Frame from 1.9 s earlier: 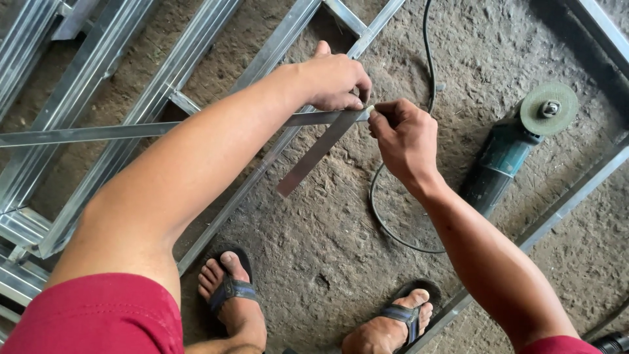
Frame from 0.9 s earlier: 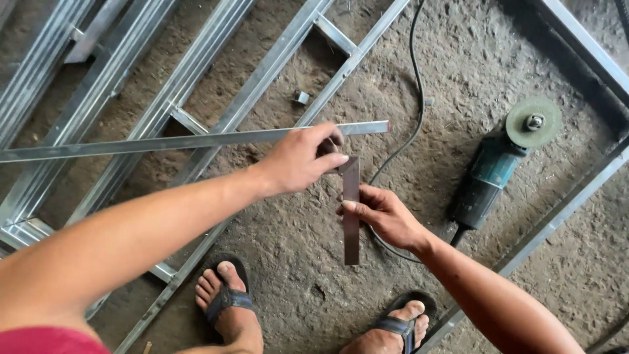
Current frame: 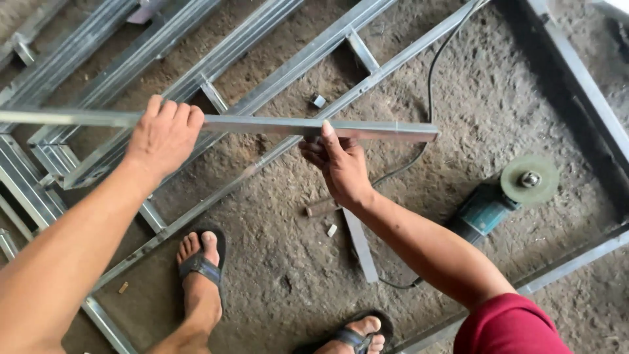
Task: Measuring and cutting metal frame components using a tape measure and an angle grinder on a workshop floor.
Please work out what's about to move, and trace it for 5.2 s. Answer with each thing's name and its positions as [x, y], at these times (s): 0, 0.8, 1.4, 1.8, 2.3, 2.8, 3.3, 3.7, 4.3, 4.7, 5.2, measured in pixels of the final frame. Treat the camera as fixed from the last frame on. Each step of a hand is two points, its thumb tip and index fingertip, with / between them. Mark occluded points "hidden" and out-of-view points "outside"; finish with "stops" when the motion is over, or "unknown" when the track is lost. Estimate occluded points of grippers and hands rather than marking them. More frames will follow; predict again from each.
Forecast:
long square steel tube: [211, 123] [215, 131] [214, 125] [202, 145] [143, 140] [143, 140] [192, 142] stops
teal angle grinder: [488, 209] [488, 209] [488, 209] [438, 259] [397, 225] [336, 193] [334, 155] [327, 152] [323, 148] [321, 143] [317, 141]
left hand: [191, 117]/[190, 111] [189, 149]/[187, 139] [188, 129]/[180, 116] [246, 191]/[259, 177] [344, 286]/[380, 233] [302, 255]/[330, 219] [289, 152]/[282, 124] stops
right hand: [327, 126]/[314, 134] [407, 255]/[410, 251] [397, 304]/[419, 318] [426, 253]/[440, 265] [417, 254]/[428, 250] [356, 227]/[367, 225] [332, 201]/[355, 203] [325, 191]/[347, 197] [320, 190]/[344, 198] stops

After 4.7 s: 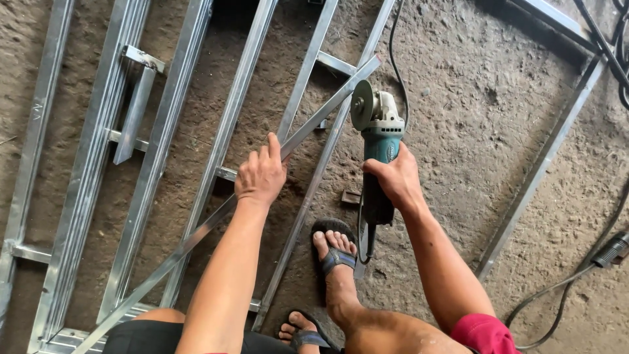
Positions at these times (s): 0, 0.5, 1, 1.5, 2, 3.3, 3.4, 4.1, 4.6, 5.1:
long square steel tube: [222, 212] [222, 215] [220, 215] [276, 150] [266, 146] stops
teal angle grinder: [381, 150] [375, 151] [369, 147] [379, 131] [317, 137] [258, 81] [253, 76] [247, 71] [245, 73] [235, 70]
left hand: [288, 154]/[269, 133] [289, 154]/[268, 134] [291, 154]/[270, 135] [285, 158]/[264, 161] [278, 153]/[259, 156] stops
right hand: [357, 167]/[374, 155] [355, 166]/[373, 156] [361, 157]/[378, 147] [375, 139]/[394, 123] [342, 143]/[362, 128] [329, 128]/[349, 112] [326, 125]/[347, 110] [328, 121]/[347, 107] [327, 119]/[350, 107] [325, 114]/[346, 102]

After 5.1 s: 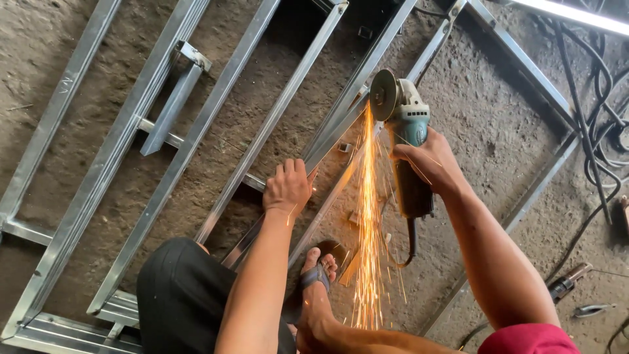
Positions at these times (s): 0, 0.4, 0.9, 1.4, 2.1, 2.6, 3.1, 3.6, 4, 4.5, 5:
long square steel tube: [310, 161] [310, 161] [311, 158] [310, 159] [312, 159] [313, 160] [313, 161] [313, 160] [311, 162] [309, 161] [293, 176]
teal angle grinder: [411, 136] [412, 134] [413, 136] [412, 138] [413, 127] [413, 137] [413, 134] [414, 134] [411, 142] [425, 135] [426, 145]
left hand: [318, 169]/[295, 170] [318, 170]/[297, 171] [319, 168]/[297, 167] [317, 169]/[295, 169] [319, 168]/[296, 170] [320, 169]/[297, 169] [319, 169]/[298, 170] [320, 169]/[298, 169] [321, 172]/[296, 172] [310, 172]/[294, 171] [287, 187]/[282, 164]
right hand: [383, 154]/[401, 146] [383, 154]/[400, 148] [387, 157]/[402, 148] [387, 156]/[403, 151] [387, 144]/[405, 136] [386, 157]/[404, 150] [383, 152]/[403, 147] [387, 154]/[404, 145] [383, 163]/[403, 153] [399, 156]/[417, 146] [408, 171]/[420, 151]

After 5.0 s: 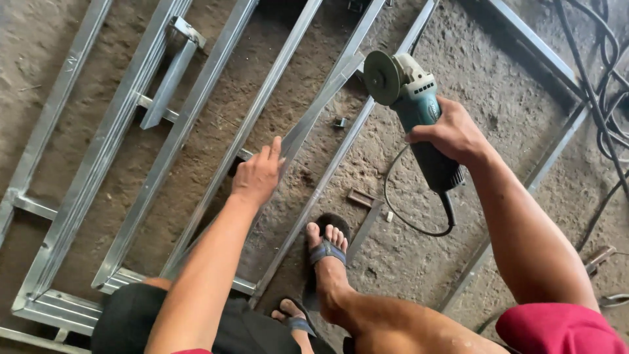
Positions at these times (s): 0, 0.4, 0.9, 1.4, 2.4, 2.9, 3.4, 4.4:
long square steel tube: [287, 149] [206, 190] [203, 180] [205, 180] [206, 177] stops
left hand: [281, 160]/[277, 136] [268, 157]/[273, 136] [265, 149]/[271, 130] [267, 149]/[272, 131] [269, 143]/[272, 128] stops
right hand: [399, 139]/[412, 121] [403, 145]/[415, 126] [403, 151]/[414, 135] [401, 151]/[412, 133] [395, 142]/[408, 125] [395, 137]/[406, 121] stops

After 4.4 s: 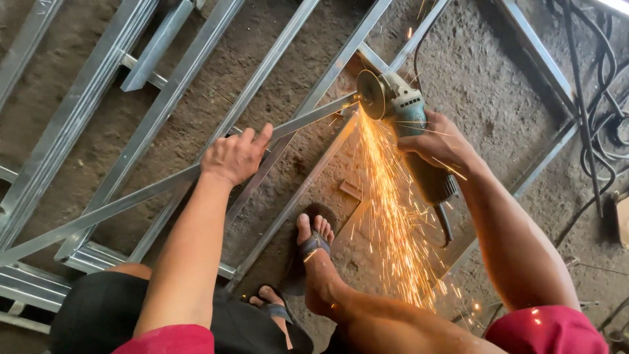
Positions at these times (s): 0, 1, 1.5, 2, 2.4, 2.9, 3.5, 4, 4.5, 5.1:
long square steel tube: [193, 172] [190, 171] [188, 175] [169, 196] [182, 166] [183, 154] stops
teal angle grinder: [411, 124] [411, 115] [406, 113] [420, 129] [419, 134] [416, 135] [413, 137] stops
left hand: [264, 144]/[266, 128] [264, 141]/[265, 127] [264, 145]/[269, 125] [241, 167]/[270, 154] [246, 151]/[263, 133] [251, 140]/[251, 137] [250, 138]/[254, 136] [252, 140]/[254, 137] [253, 139]/[254, 135] [255, 145]/[247, 142]
right hand: [387, 149]/[399, 135] [387, 141]/[406, 130] [389, 142]/[404, 127] [430, 157]/[419, 125] [426, 160]/[416, 131] [425, 163]/[415, 137] [420, 164]/[413, 139] [420, 164]/[410, 135] stops

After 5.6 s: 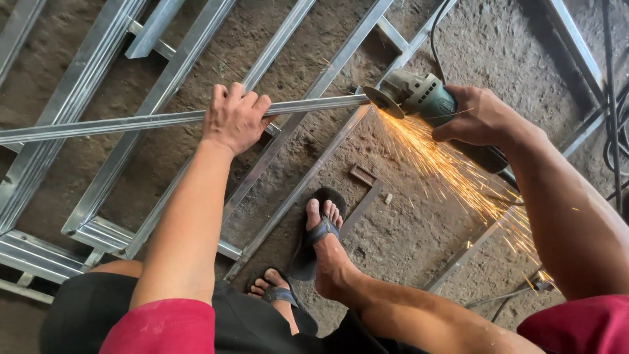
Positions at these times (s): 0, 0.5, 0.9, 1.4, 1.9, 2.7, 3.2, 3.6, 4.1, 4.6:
left hand: [279, 109]/[258, 104] [277, 108]/[260, 103] [278, 106]/[260, 103] [279, 108]/[262, 104] [281, 110]/[260, 106] [278, 111]/[260, 106] [267, 106]/[261, 106] [266, 107]/[263, 107] [271, 107]/[267, 104] [277, 105]/[265, 104]
right hand: [442, 139]/[433, 108] [444, 138]/[434, 110] [442, 137]/[432, 110] [437, 138]/[433, 106] [443, 139]/[436, 109] [445, 136]/[439, 113] [443, 142]/[438, 113] [445, 144]/[439, 110] [442, 141]/[441, 114] [449, 145]/[450, 120]

